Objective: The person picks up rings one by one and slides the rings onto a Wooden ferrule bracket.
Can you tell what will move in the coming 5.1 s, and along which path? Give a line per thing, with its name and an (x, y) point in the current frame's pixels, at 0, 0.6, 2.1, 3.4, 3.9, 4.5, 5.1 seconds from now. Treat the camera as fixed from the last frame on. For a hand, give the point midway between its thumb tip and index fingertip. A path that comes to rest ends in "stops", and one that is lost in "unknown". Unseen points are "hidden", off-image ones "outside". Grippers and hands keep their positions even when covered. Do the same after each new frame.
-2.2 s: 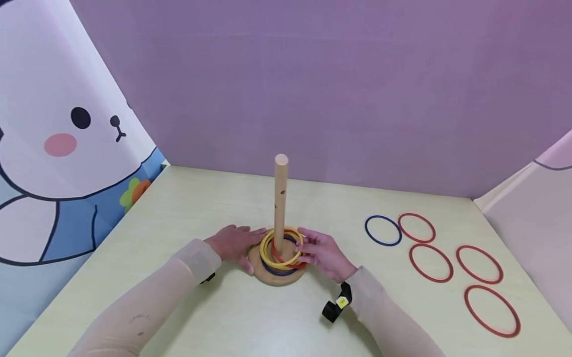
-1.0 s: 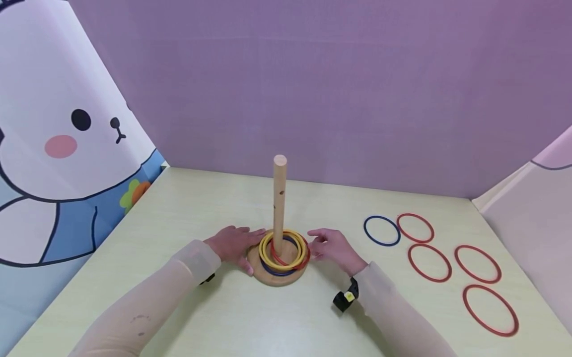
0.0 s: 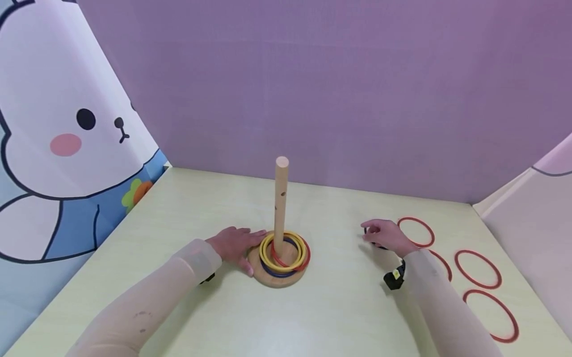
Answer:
blue plastic ring: (382, 234) (380, 233) (356, 244) (351, 247) (349, 242) (352, 237) (355, 192)
right hand: (359, 233) (370, 242) (366, 242) (362, 242) (360, 235) (367, 229) (372, 190)

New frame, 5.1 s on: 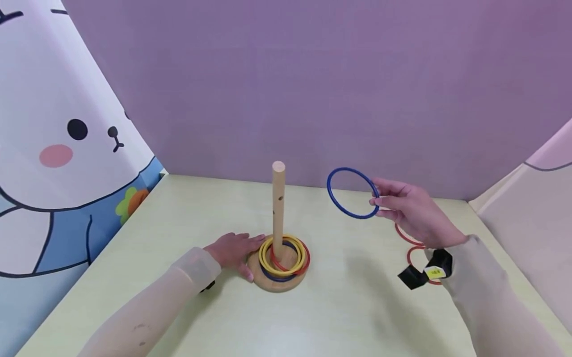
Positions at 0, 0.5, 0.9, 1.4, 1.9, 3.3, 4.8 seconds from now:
blue plastic ring: (353, 193) (330, 170) (313, 166) (291, 165) (281, 171) (277, 219) (276, 250)
right hand: (370, 191) (347, 169) (331, 165) (312, 163) (302, 168) (294, 212) (292, 243)

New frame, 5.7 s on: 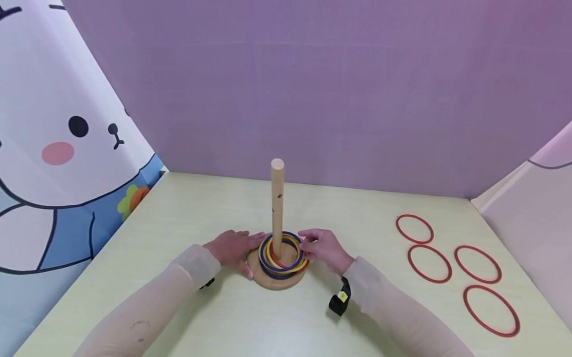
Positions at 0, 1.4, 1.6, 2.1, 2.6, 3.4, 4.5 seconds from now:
red plastic ring: (429, 264) (429, 264) (429, 264) (429, 264) (426, 262) (413, 262) (380, 219)
right hand: (297, 241) (412, 249) (425, 251) (441, 261) (440, 264) (427, 256) (399, 216)

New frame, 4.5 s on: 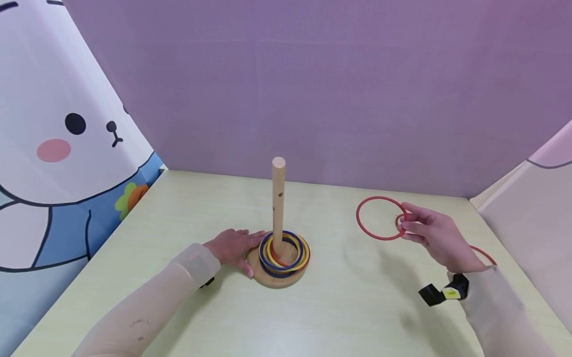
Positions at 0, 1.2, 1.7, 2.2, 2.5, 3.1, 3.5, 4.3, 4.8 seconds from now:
red plastic ring: (382, 218) (328, 171) (309, 167) (290, 164) (284, 163) (277, 180) (277, 193) (286, 207) (284, 217)
right hand: (400, 215) (349, 167) (332, 162) (315, 157) (308, 156) (301, 170) (298, 180) (306, 196) (302, 206)

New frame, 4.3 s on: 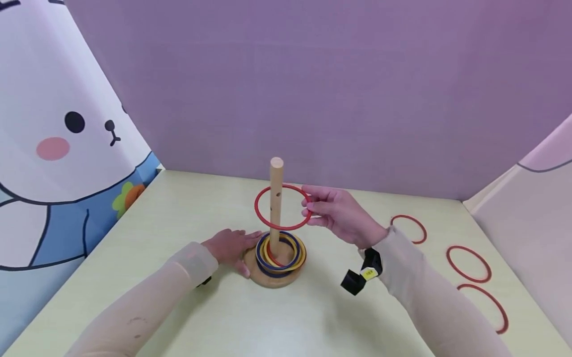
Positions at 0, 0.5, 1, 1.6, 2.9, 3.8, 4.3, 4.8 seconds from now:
red plastic ring: (283, 207) (282, 217) (272, 230) (273, 238) (280, 248) (286, 245) stops
right hand: (303, 197) (299, 207) (289, 218) (287, 228) (291, 236) (337, 228) (392, 232) (404, 239)

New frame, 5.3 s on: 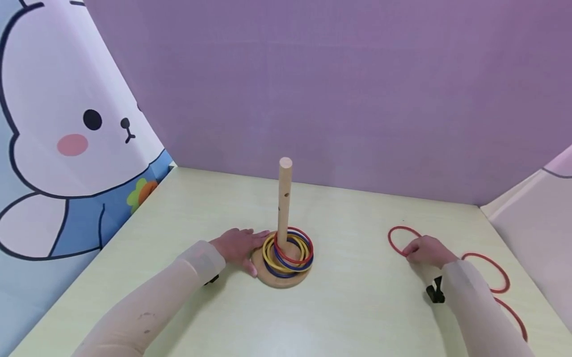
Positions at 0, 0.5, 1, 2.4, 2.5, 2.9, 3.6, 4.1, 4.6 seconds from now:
red plastic ring: (407, 241) (398, 249) (398, 250) (389, 251) (386, 249) (373, 243) (342, 238) (336, 226) (330, 217)
right hand: (406, 258) (406, 247) (414, 249) (403, 248) (401, 247) (386, 238) (356, 234) (354, 224) (354, 214)

